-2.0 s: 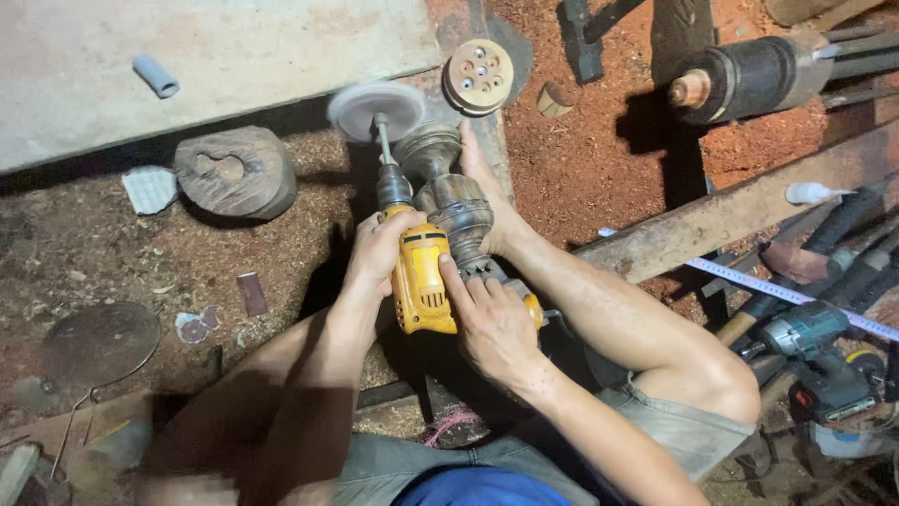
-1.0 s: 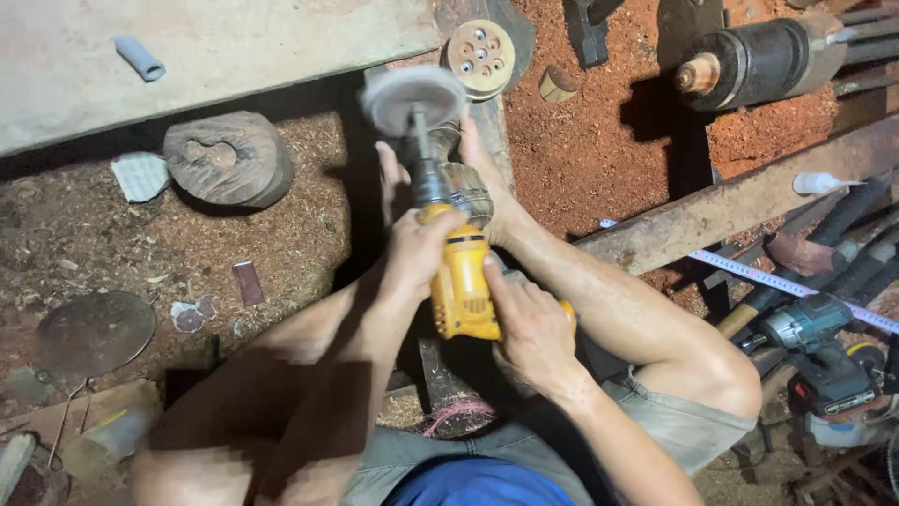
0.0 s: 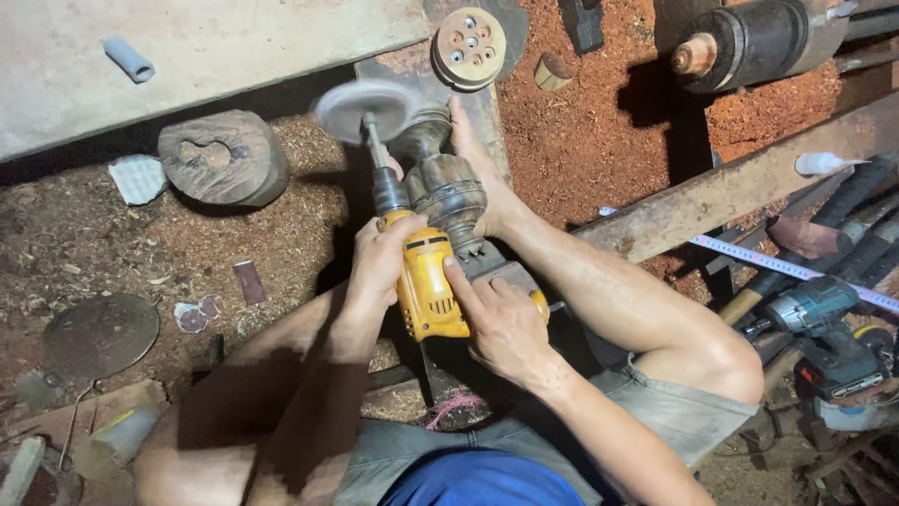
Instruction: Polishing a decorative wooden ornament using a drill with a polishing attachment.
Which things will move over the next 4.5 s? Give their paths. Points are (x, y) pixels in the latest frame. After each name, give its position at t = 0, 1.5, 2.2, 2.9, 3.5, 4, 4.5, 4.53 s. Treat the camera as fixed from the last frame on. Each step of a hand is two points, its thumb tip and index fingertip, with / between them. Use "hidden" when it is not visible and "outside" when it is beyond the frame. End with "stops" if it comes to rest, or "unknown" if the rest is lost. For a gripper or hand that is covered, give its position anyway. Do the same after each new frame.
yellow drill with polishing wheel: (419, 250) (420, 265) (437, 310) (443, 329) (522, 325) (452, 344) (513, 334) (517, 331)
left hand: (418, 217)/(413, 217) (434, 229)/(430, 229) (435, 283)/(452, 282) (439, 303)/(450, 298) (539, 303)/(529, 290) (446, 328)/(462, 322) (527, 318)/(519, 300) (530, 317)/(520, 299)
right hand: (478, 328)/(455, 258) (461, 361)/(456, 277) (493, 407)/(481, 317) (499, 414)/(485, 331) (535, 407)/(564, 339) (509, 416)/(489, 351) (515, 412)/(542, 360) (515, 409)/(546, 358)

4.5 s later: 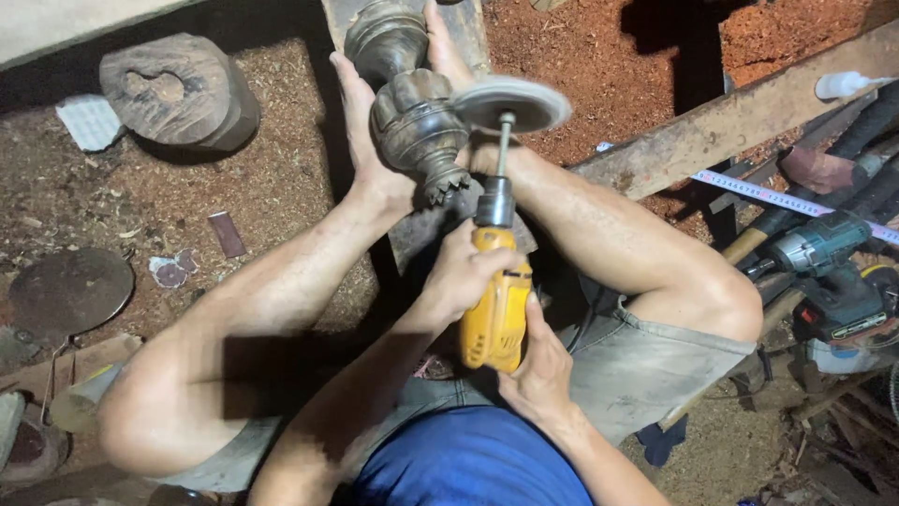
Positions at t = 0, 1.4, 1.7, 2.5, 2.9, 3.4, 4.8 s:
yellow drill with polishing wheel: (499, 274) (490, 291) (482, 314) (455, 331) (465, 338) (516, 297) (448, 313)
left hand: (512, 257)/(503, 240) (507, 270)/(501, 254) (493, 292)/(490, 275) (443, 311)/(461, 302) (453, 320)/(467, 307) (526, 269)/(515, 259) (437, 296)/(450, 274)
right hand: (498, 356)/(528, 301) (497, 370)/(532, 310) (494, 395)/(525, 330) (545, 428)/(489, 329) (542, 420)/(501, 343) (546, 391)/(559, 312) (514, 393)/(479, 324)

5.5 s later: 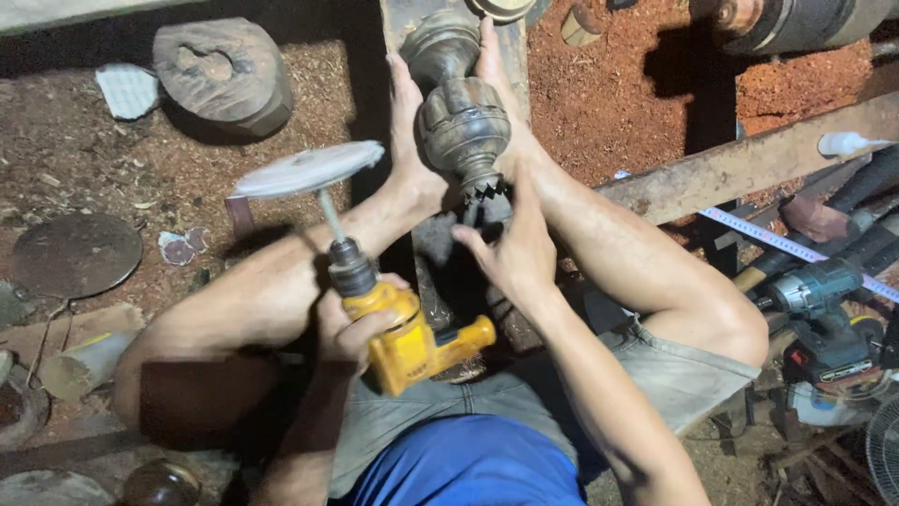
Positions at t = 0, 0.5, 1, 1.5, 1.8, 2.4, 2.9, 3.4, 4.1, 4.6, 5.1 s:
yellow drill with polishing wheel: (388, 320) (380, 331) (481, 311) (518, 296) (519, 298) (479, 306) (524, 309) (516, 324) (503, 338) (555, 333) (548, 318)
left hand: (390, 315)/(392, 280) (379, 325)/(391, 297) (479, 296)/(481, 275) (541, 275)/(535, 261) (543, 278)/(532, 264) (479, 288)/(486, 272) (537, 287)/(534, 276) (518, 301)/(526, 295) (501, 322)/(510, 310) (568, 308)/(568, 301) (560, 291)/(559, 286)
right hand: (455, 234)/(527, 166) (471, 182)/(494, 152) (537, 370)/(523, 317) (525, 375)/(553, 317) (510, 383)/(560, 320) (516, 376)/(515, 317) (538, 382)/(572, 319) (557, 412)/(560, 331) (560, 417)/(544, 342) (570, 417)/(599, 346) (568, 401)/(593, 327)

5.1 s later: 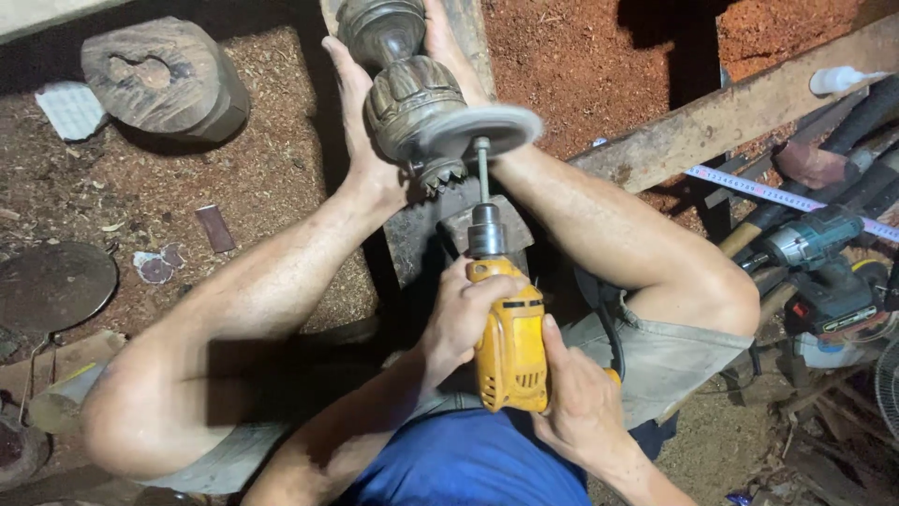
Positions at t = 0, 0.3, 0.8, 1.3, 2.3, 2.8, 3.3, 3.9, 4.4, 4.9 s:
yellow drill with polishing wheel: (507, 309) (471, 320) (460, 326) (493, 268) (485, 279) (431, 278) (487, 241) (432, 268) (413, 220) (400, 269)
left hand: (515, 281)/(516, 274) (470, 292)/(475, 277) (452, 304)/(458, 288) (513, 241)/(504, 227) (498, 257)/(493, 243) (429, 256)/(436, 242) (498, 213)/(487, 203) (425, 242)/(432, 226) (409, 190)/(420, 182) (388, 244)/(398, 232)
right hand: (537, 391)/(553, 316) (522, 399)/(522, 320) (539, 404)/(508, 325) (496, 357)/(542, 285) (498, 356)/(522, 294) (494, 344)/(485, 269) (505, 323)/(526, 245) (498, 352)/(478, 267) (483, 318)/(460, 217) (486, 362)/(445, 263)

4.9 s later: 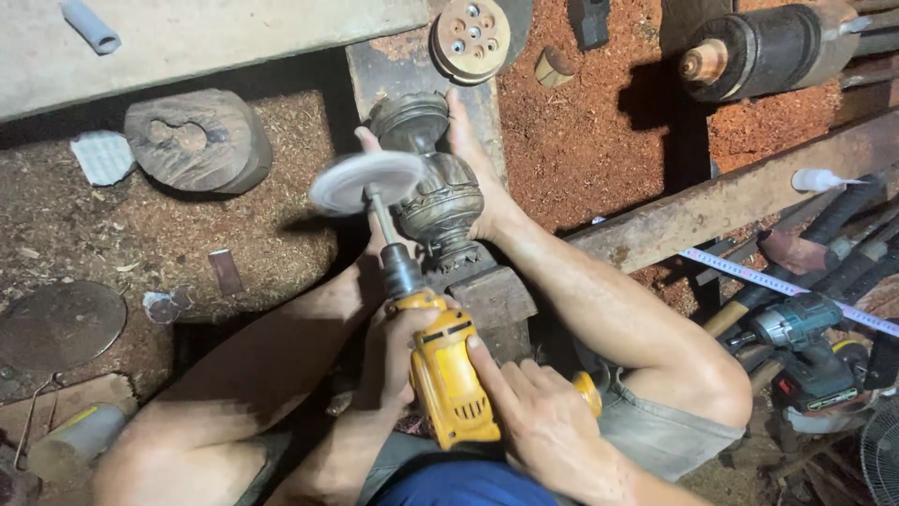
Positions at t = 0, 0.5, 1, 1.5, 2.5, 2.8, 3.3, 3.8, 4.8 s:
yellow drill with polishing wheel: (437, 337) (472, 259) (400, 255) (488, 230) (444, 233) (471, 218) (394, 231) (389, 227) (461, 229)
left hand: (428, 313)/(436, 300) (488, 228)/(477, 221) (397, 228)/(399, 222) (502, 196)/(489, 192) (455, 198)/(454, 191) (485, 182)/(469, 177) (391, 204)/(399, 201) (387, 202)/(397, 198) (479, 196)/(478, 190)
right hand: (512, 431)/(482, 337) (490, 365)/(518, 272) (457, 343)/(445, 257) (496, 324)/(528, 244) (473, 325)/(480, 245) (485, 311)/(516, 231) (453, 313)/(434, 234) (445, 318)/(422, 231) (469, 323)/(513, 242)

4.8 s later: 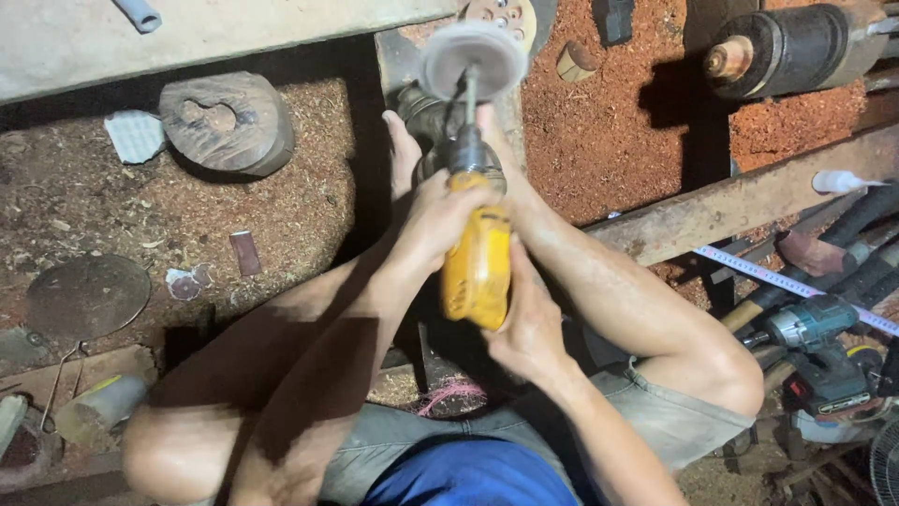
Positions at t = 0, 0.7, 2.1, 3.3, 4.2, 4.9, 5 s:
yellow drill with polishing wheel: (476, 222) (351, 356) (371, 371) (541, 375) (536, 380) (503, 397) (494, 396)
carved wooden ornament: (438, 152) (446, 170) (450, 185) (456, 168) stops
left hand: (495, 189)/(494, 184) (343, 347)/(358, 324) (364, 358)/(378, 337) (552, 349)/(539, 338) (549, 355)/(543, 344) (504, 381)/(512, 366) (491, 379)/(495, 364)
right hand: (483, 315)/(528, 235) (460, 231)/(517, 169) (482, 244)/(464, 238) (551, 460)/(582, 396) (549, 452)/(579, 400) (548, 457)/(541, 408) (543, 455)/(533, 404)

